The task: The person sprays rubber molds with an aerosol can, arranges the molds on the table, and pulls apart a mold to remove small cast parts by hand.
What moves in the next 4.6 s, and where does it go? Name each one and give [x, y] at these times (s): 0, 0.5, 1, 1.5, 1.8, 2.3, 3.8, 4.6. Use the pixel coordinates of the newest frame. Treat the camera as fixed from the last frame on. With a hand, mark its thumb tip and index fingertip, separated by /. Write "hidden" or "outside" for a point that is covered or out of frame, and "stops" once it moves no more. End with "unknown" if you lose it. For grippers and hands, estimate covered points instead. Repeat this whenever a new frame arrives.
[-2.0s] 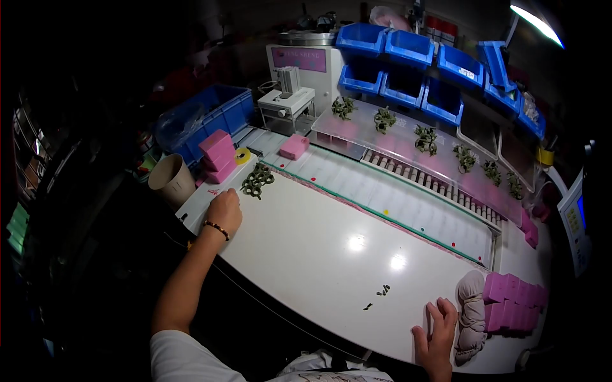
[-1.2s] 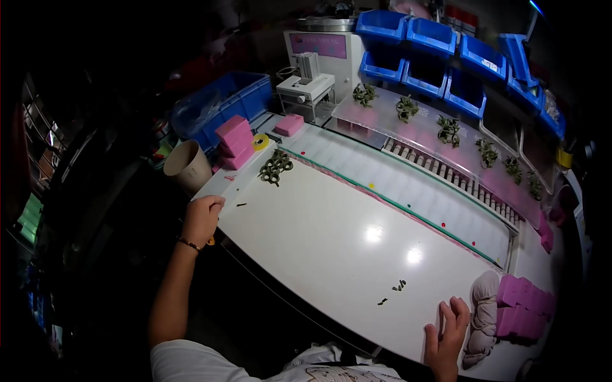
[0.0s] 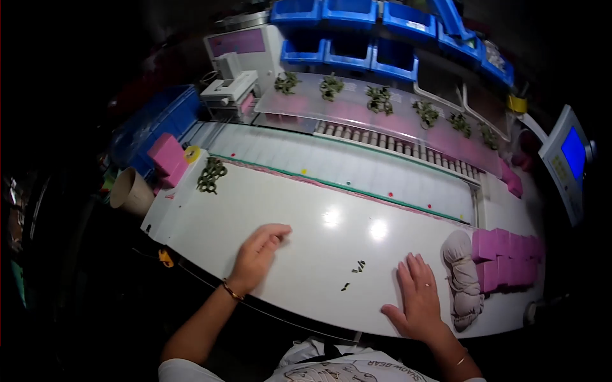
tied beige cloth pouch: [463, 278] [463, 278] [463, 278] [463, 266] [456, 268] [506, 284] [534, 257] [455, 255]
pink rubber mold stack marked 2: [484, 244] [484, 244] [484, 244] [484, 244] [484, 244] [484, 244] [456, 241] [294, 208]
pink rubber mold stack marked 2: [499, 242] [499, 242] [499, 242] [499, 242] [499, 242] [499, 242] [484, 238] [334, 208]
pink rubber mold stack marked Z: hidden [516, 246] [516, 246] [516, 246] [516, 246] [516, 246] [506, 245] [372, 228]
pink rubber mold stack: hidden [526, 246] [526, 246] [526, 246] [526, 246] [526, 246] [519, 248] [404, 238]
pink rubber mold stack: hidden [534, 246] [534, 246] [534, 246] [534, 246] [534, 246] [528, 247] [436, 241]
pink rubber mold stack marked 1: hidden [541, 248] [541, 248] [541, 248] [541, 248] [541, 248] [534, 246] [458, 236]
pink rubber mold stack marked 10: hidden [514, 272] [514, 272] [514, 272] [514, 272] hidden [502, 274] [354, 264]
pink rubber mold stack marked 9: hidden [523, 272] [523, 272] [523, 272] [523, 272] [523, 272] [514, 275] [385, 273]
pink rubber mold stack marked 8: hidden [530, 271] [530, 271] [530, 271] [530, 271] [530, 271] [522, 276] [410, 278]
small green wax scraps: [359, 267] [347, 282] hidden hidden hidden hidden hidden hidden
left hand: [275, 240]/[287, 231] [306, 337]/[309, 328] [291, 343]/[294, 337] [306, 342]/[311, 336] [344, 260]/[349, 215] [448, 313]/[470, 280] [501, 279]/[507, 251] [347, 271]/[371, 237]
right hand: [386, 309]/[403, 268] [342, 304]/[343, 259] [277, 341]/[259, 314] [454, 280]/[478, 253] [452, 289]/[476, 257] [507, 289]/[518, 271] [539, 250]/[532, 250] [463, 249]/[466, 243]

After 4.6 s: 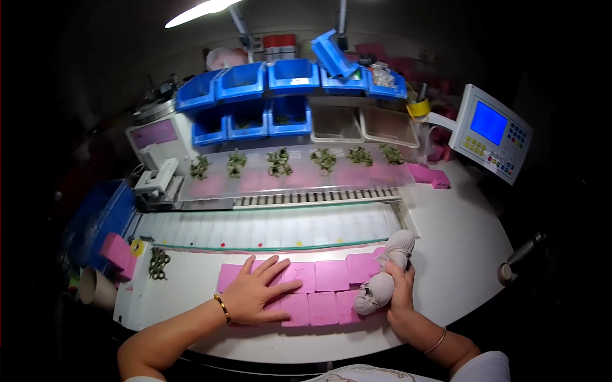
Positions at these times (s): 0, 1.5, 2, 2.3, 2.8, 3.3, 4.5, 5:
tied beige cloth pouch: [386, 271] [452, 271] stops
pink rubber mold stack marked 2: [229, 278] [208, 277] [208, 277] [208, 277] [208, 277] [211, 277] [197, 262] [197, 262]
pink rubber mold stack marked 2: [262, 269] [237, 274] [237, 274] [237, 274] [237, 274] [234, 274] [222, 261] [222, 261]
pink rubber mold stack marked Z: [299, 276] [267, 277] [267, 277] [267, 277] [267, 277] [263, 275] [250, 264] [250, 264]
pink rubber mold stack: [331, 275] [300, 276] [300, 276] [300, 276] [300, 276] [295, 275] [281, 263] [281, 263]
pink rubber mold stack: [362, 267] [333, 269] [333, 269] [333, 269] [333, 269] [328, 268] [314, 257] [314, 257]
pink rubber mold stack marked 1: [382, 255] [363, 262] [363, 262] [363, 262] [363, 262] [358, 259] [345, 255] [345, 255]
pink rubber mold stack marked 12: [436, 271] [436, 271] [222, 312] [227, 316] [226, 312] [225, 315] [225, 315] [218, 310]
pink rubber mold stack marked 11: [451, 260] [451, 260] [245, 308] [249, 309] [251, 312] [251, 312] [251, 312] [242, 307]
pink rubber mold stack marked 10: [294, 309] [278, 310] [278, 310] [277, 309] [278, 313] [278, 313] [278, 313] [269, 307]
pink rubber mold stack marked 9: [323, 308] [306, 309] [306, 309] [306, 308] [307, 312] [307, 312] [307, 312] [297, 307]
pink rubber mold stack marked 8: [348, 306] [334, 307] [334, 307] [334, 307] [334, 310] [334, 310] [334, 310] [325, 305]
pink rubber mold stack marked 7: [492, 239] [492, 239] [364, 302] [359, 302] [362, 305] [362, 305] [362, 305] [352, 301]
left hand: [289, 316]/[300, 284] [224, 308]/[200, 282] [249, 331]/[222, 297] [252, 333]/[235, 297] [237, 322]/[221, 288] [225, 291]/[201, 264] [214, 304]/[190, 277] [237, 333]/[210, 299]
right hand: [390, 265]/[398, 255] [385, 291]/[391, 257] [358, 332]/[362, 288] [347, 328]/[352, 285] [370, 302]/[380, 262] [352, 280]/[369, 240] [376, 295]/[380, 260] [353, 322]/[358, 283]

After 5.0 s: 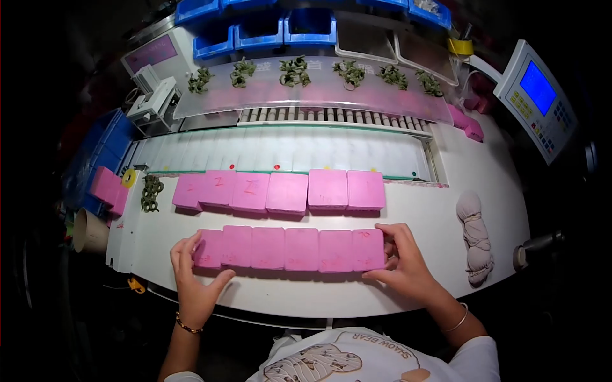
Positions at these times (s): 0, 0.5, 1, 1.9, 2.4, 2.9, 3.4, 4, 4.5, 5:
pink rubber mold stack marked 12: [208, 248] [194, 230] [194, 223] stops
pink rubber mold stack marked 11: [236, 245] [220, 228] stops
pink rubber mold stack marked 10: [268, 247] [248, 231] stops
pink rubber mold stack marked 9: [301, 249] [281, 232] stops
pink rubber mold stack marked 8: [336, 251] [315, 235] stops
pink rubber mold stack marked 7: [368, 249] [348, 235] stops
left hand: [229, 276]/[199, 236] [201, 253]/[178, 226] [197, 249]/[176, 224] [365, 272]/[389, 240] [350, 270]/[359, 220] [348, 259]/[360, 215] [342, 270]/[355, 227] [368, 266]/[364, 247] [353, 288]/[352, 282] [351, 285]/[348, 281]
right hand: [365, 277]/[377, 228] [347, 263]/[354, 214] [348, 261]/[356, 214] [440, 235]/[448, 206] [411, 275]/[413, 251] [404, 272]/[409, 247] [418, 258]/[423, 234] [421, 194]/[424, 166] [388, 125]/[396, 111] [370, 114]/[383, 108]

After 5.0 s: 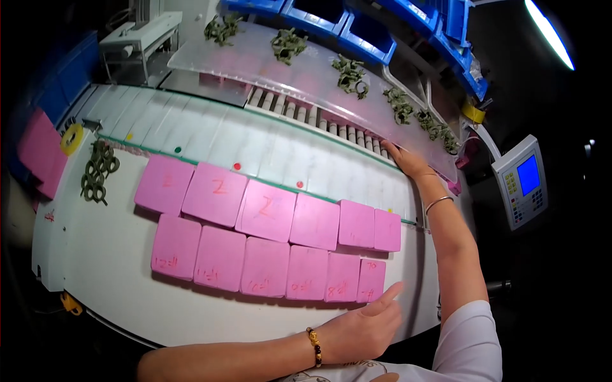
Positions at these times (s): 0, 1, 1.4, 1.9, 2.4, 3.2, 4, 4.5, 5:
small pink rubber mold: hidden [409, 190] [392, 141] hidden hidden hidden hidden hidden hidden
pink split mold with yellow center: hidden hidden hidden hidden hidden hidden [426, 181] [451, 256] [435, 296]
left hand: [378, 330]/[372, 325] [390, 331]/[382, 326] [394, 328]/[384, 323] [397, 330]/[387, 323] [391, 311]/[394, 307] [411, 169]/[414, 144] [425, 198]/[423, 167] [434, 277]/[465, 228] [414, 316]/[454, 290]
right hand: [382, 145]/[390, 142] [401, 207]/[416, 168] [382, 150]/[393, 131] [394, 155]/[404, 133] [446, 216]/[456, 201] [442, 214]/[446, 200] [442, 213]/[447, 199] [450, 223]/[449, 210] [420, 312]/[425, 291]

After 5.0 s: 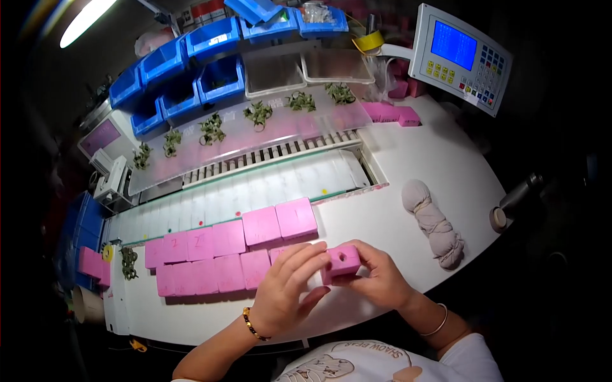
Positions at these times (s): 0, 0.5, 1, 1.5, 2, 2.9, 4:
pink split mold with yellow center: [340, 262] [348, 273] [343, 274] [344, 273] [341, 275] [336, 264] [341, 272]
pink mold core with green cast rings: hidden hidden hidden [341, 272] [338, 267] [339, 268] [359, 217]
left hand: [324, 288]/[328, 253] [323, 289]/[332, 263] [336, 290]/[338, 264] [333, 270]/[337, 249] [319, 259]/[336, 237] [343, 297]/[326, 235] [347, 301]/[327, 235]
right hand: [334, 282]/[333, 259] [355, 283]/[353, 256] [356, 283]/[353, 271] [358, 290]/[356, 286] [357, 303]/[352, 296] [330, 284]/[349, 241] [410, 212]/[412, 176]

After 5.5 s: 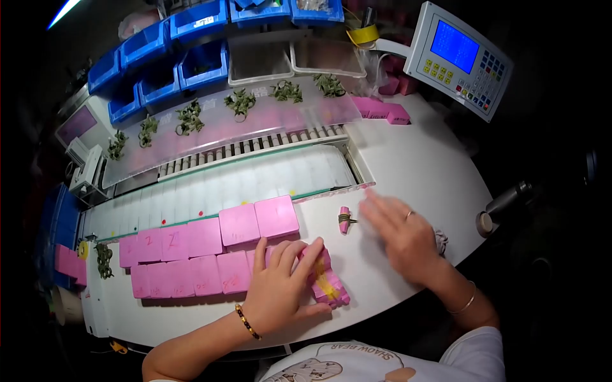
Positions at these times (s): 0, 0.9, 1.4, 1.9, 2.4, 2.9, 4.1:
pink split mold with yellow center: [325, 281] [332, 296] stops
pink mold core with green cast rings: [345, 220] [291, 233] [286, 229] [281, 244] [283, 257] [282, 258] [286, 232]
left hand: [327, 303]/[321, 243] [281, 243]/[276, 229] [275, 240]/[272, 220] [288, 254]/[279, 233] [287, 262]/[284, 245] [290, 262]/[282, 243] [272, 244]/[266, 217]
right hand: [383, 234]/[363, 210] [302, 234]/[298, 223] [296, 234]/[294, 218] [290, 243]/[288, 234] [289, 245]/[296, 243] [292, 245]/[300, 245] [293, 240]/[294, 224]

